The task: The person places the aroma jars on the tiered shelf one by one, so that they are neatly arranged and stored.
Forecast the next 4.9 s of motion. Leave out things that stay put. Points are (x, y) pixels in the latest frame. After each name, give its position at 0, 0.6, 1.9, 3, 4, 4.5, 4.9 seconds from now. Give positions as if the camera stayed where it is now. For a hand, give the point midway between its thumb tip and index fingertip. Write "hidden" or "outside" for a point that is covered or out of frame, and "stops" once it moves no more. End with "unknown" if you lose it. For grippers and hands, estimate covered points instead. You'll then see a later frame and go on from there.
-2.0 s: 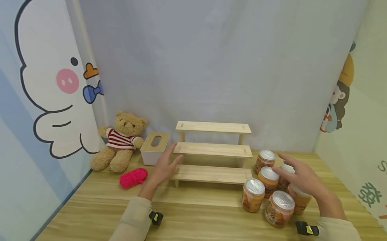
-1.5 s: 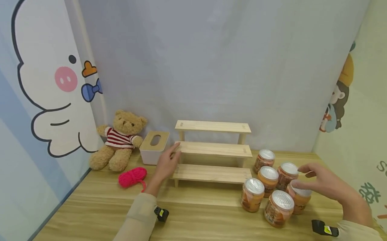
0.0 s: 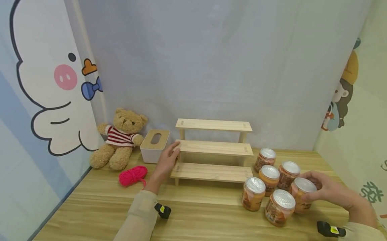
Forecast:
orange aroma jar with silver lid: (301, 195) (305, 162) (215, 116) (203, 113) stops
right hand: (291, 183) (298, 154) (208, 107) (198, 120) (213, 132) (241, 154) (257, 178)

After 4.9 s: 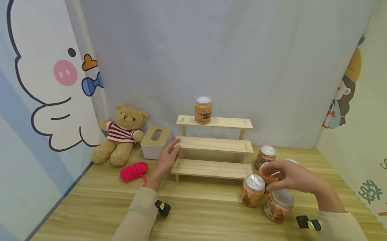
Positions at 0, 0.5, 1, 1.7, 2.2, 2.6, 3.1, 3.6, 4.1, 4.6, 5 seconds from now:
orange aroma jar with silver lid: (278, 205) (278, 205) (280, 204) (287, 194) (280, 174) (263, 157) (244, 136) (237, 119) (231, 113) stops
right hand: (257, 175) (273, 190) (271, 195) (279, 182) (273, 162) (257, 146) (238, 127) (231, 109) (227, 105) stops

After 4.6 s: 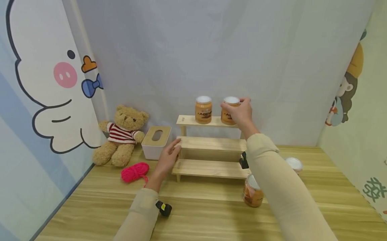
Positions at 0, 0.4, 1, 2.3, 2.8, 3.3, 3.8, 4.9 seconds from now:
orange aroma jar with silver lid: (253, 192) (253, 192) (253, 192) (254, 190) (250, 190) (238, 197) (235, 197) (211, 135)
right hand: (226, 103) (227, 104) (244, 107) (242, 176) (242, 178) (231, 186) (228, 186) (205, 126)

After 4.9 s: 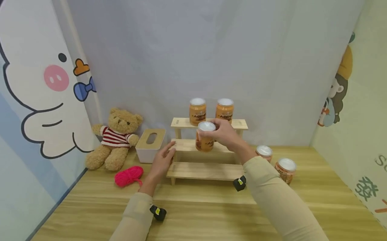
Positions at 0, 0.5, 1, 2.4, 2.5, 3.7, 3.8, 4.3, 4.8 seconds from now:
orange aroma jar with silver lid: (206, 137) (200, 136) stops
orange aroma jar with silver lid: (285, 171) (285, 171) (285, 171) (285, 171) (285, 171) (284, 172) (283, 171) (284, 168) (295, 152)
right hand: (199, 128) (193, 129) (192, 128) (242, 137) (247, 138) (276, 162) (276, 162) (276, 157) (288, 143)

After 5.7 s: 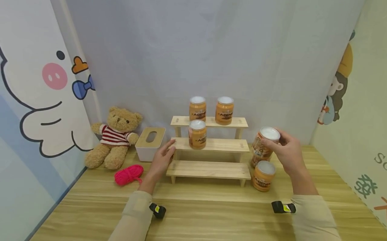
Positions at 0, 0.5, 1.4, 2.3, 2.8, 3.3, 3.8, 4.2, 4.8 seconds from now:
orange aroma jar with silver lid: (265, 143) (239, 140) (222, 135) stops
right hand: (258, 134) (231, 131) (216, 127) (228, 129) (248, 136) (257, 146) (256, 163) stops

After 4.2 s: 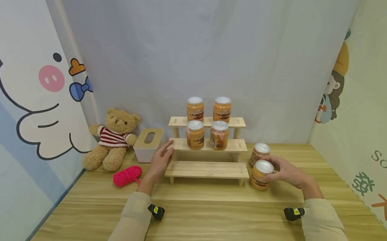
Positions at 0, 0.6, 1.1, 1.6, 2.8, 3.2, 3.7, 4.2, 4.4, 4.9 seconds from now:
orange aroma jar with silver lid: (262, 175) (263, 175) (267, 169) (237, 164) (191, 164) stops
right hand: (254, 166) (255, 165) (259, 159) (231, 154) (186, 154) (186, 151) (187, 152) (202, 151) (215, 149) (250, 137)

